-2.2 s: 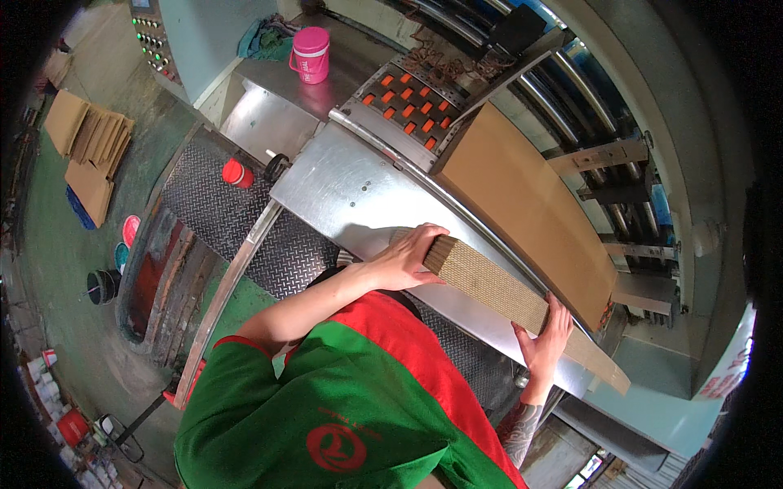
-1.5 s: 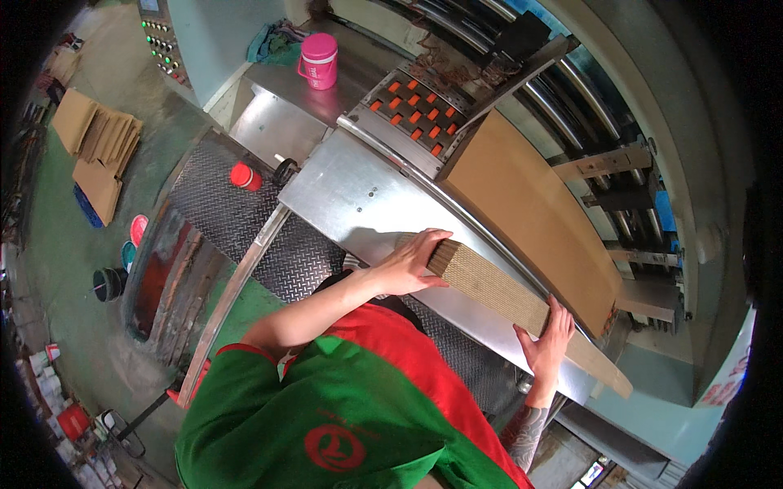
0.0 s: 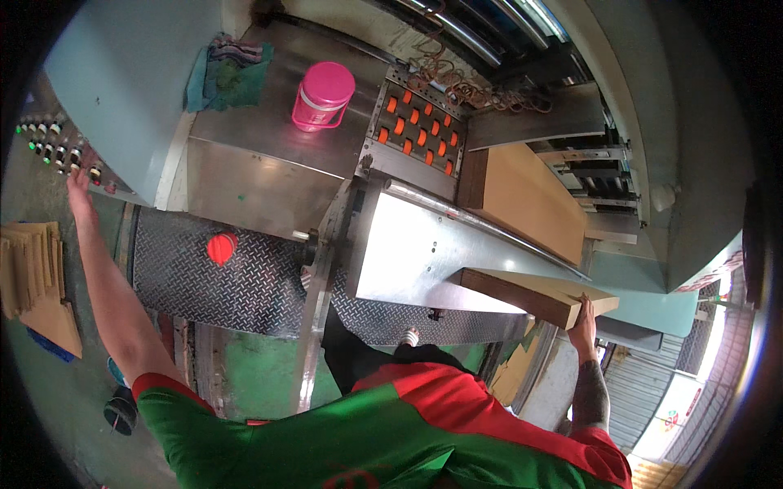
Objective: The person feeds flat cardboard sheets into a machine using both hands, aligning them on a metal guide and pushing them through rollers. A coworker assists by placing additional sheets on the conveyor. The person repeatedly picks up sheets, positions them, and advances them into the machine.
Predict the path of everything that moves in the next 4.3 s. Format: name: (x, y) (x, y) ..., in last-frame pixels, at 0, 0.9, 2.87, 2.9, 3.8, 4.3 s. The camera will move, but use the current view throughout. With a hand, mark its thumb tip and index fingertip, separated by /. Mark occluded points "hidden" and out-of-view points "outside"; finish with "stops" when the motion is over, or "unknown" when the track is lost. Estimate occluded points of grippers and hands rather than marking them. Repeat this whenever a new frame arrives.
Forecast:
thin stack of cardboard sheets: (544, 297) (546, 300) (556, 297) (557, 295) (559, 295) (564, 301)
left hand: (71, 171)/(75, 166) (262, 353)/(255, 353) (359, 343)/(349, 342) (357, 344)/(347, 342) (548, 302)/(540, 269) (521, 301)/(520, 283)
right hand: (568, 319)/(580, 296) (563, 314)/(575, 291) (550, 303)/(569, 280) (548, 303)/(568, 279) (550, 308)/(572, 276) (577, 310)/(596, 287)

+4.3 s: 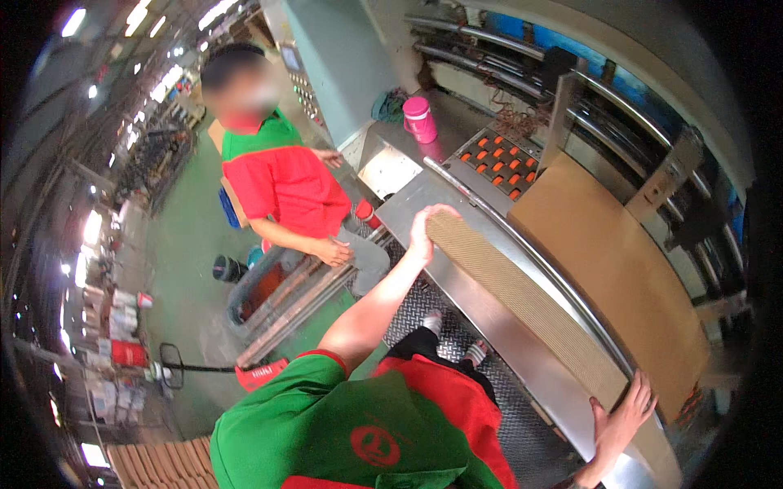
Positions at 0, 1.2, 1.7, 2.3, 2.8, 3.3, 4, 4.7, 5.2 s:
thin stack of cardboard sheets: (538, 312) (548, 462) (542, 452) (569, 441) (593, 443) (600, 451) (597, 454) (594, 465) (596, 470)
left hand: (426, 208)/(454, 217) (389, 371)/(413, 365) (385, 380)/(409, 374) (449, 348)/(477, 344) (502, 362)/(535, 325) (501, 356)/(526, 356) (494, 357)/(521, 359) (486, 369)/(513, 371) (477, 387)/(491, 363)
right hand: (592, 407)/(639, 372) outside/(639, 475) outside/(644, 464) outside/(643, 485) outside/(661, 471) outside/(655, 480) outside/(655, 481) outside outside

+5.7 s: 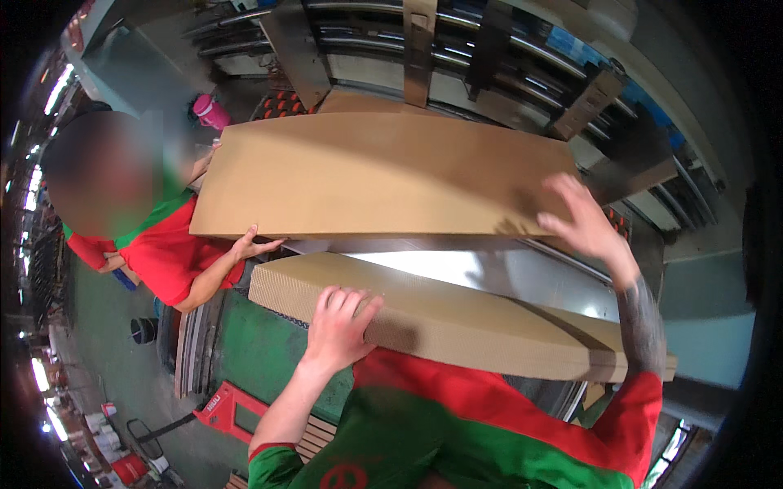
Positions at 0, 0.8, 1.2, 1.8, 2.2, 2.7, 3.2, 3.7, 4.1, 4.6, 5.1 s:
thin stack of cardboard sheets: (453, 325) (410, 319) (437, 324) (442, 309) (441, 308) (455, 307) (455, 317) (476, 328) (445, 362) stops
thick stack of cardboard sheets: (391, 177) (393, 174) (391, 222) (422, 224) (425, 211) (440, 220) (442, 239) (451, 258) (456, 261) (451, 274) (436, 273)
left hand: (371, 340)/(380, 300) (361, 347)/(376, 311) (369, 326)/(379, 285) (382, 314)/(384, 272) (381, 313)/(384, 272) (383, 310)/(386, 265) (392, 317)/(400, 275) (449, 308)/(440, 249) (519, 190)/(511, 183) (510, 233)/(496, 227) (503, 231)/(500, 216)
right hand: (546, 226)/(552, 192) (470, 116)/(460, 95) (517, 297)/(510, 211) (555, 311)/(564, 237) (543, 226)/(560, 213) (532, 292)/(544, 209) (546, 297)/(550, 236) (505, 261)/(518, 236) (504, 260)/(518, 238) (504, 271)/(513, 245) (505, 261)/(515, 237)

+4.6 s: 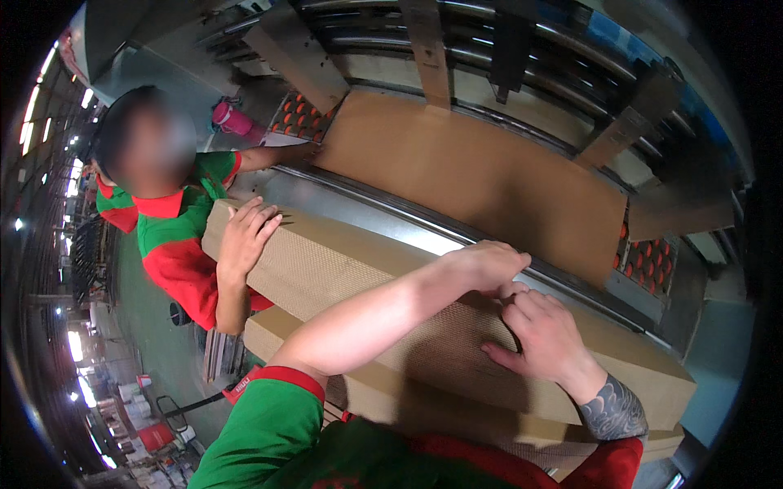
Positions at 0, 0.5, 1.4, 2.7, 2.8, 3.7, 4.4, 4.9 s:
thick stack of cardboard sheets: (440, 333) (423, 330) (431, 348) (415, 348) (414, 349) (432, 348) (434, 352) (444, 355)
left hand: (519, 290)/(507, 276) (511, 286)/(514, 263) (503, 308)/(504, 279) stops
right hand: (489, 351)/(508, 321) (493, 339)/(512, 312) (472, 367)/(493, 339) (463, 388)/(476, 340) (461, 389)/(475, 340) (465, 387)/(476, 343) (460, 388)/(477, 346) (463, 390)/(478, 355)

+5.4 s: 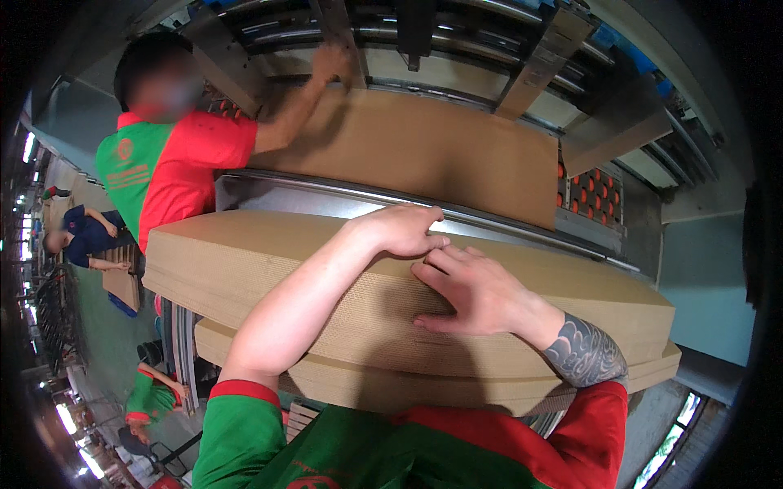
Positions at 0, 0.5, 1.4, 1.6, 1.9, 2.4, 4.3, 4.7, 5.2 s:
thick stack of cardboard sheets: (398, 296) (395, 296) (384, 292) (382, 291) (377, 290) (358, 299) (459, 274) (440, 266) (439, 271)
right hand: (422, 323)/(427, 279) (423, 323)/(428, 280) (411, 318)/(415, 274) (408, 317)/(411, 274) (403, 316)/(407, 272) (400, 309)/(399, 258) (305, 296)/(330, 233) (291, 298)/(313, 238) (272, 265)/(297, 208)

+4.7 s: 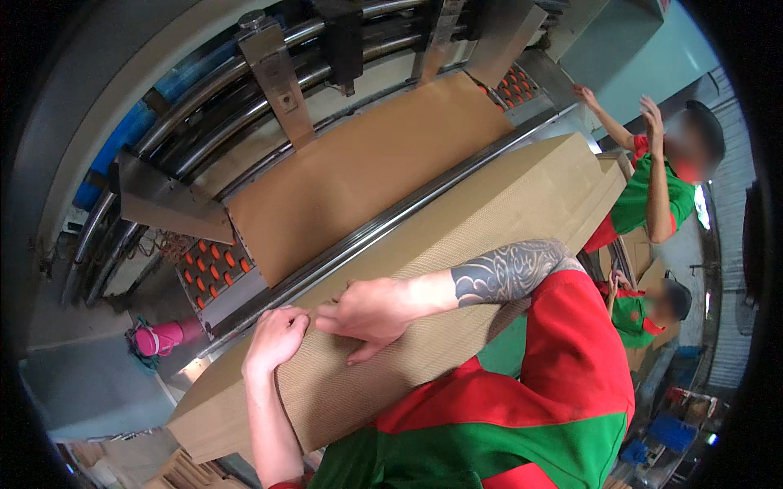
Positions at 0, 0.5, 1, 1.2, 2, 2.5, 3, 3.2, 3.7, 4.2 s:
thick stack of cardboard sheets: (422, 263) (425, 266) (452, 299) (478, 283) (550, 254) (541, 256) (534, 259) (531, 261) (521, 266) (509, 272)
left hand: (301, 317)/(305, 316) (293, 298)/(299, 297) (428, 230)/(427, 226) (465, 219)/(458, 214) (445, 245)/(436, 237) (446, 248)/(440, 241) (445, 250)/(438, 244) (439, 251)/(435, 246) (433, 252)/(432, 247) (430, 254)/(424, 247)
right hand: (353, 362)/(334, 319) (325, 354)/(309, 310) (457, 259)/(443, 241) (494, 240)/(480, 226) (474, 283)/(453, 256) (471, 288)/(462, 259) (465, 291)/(458, 261) (461, 292)/(463, 259) (455, 293)/(453, 262) (448, 294)/(456, 260)

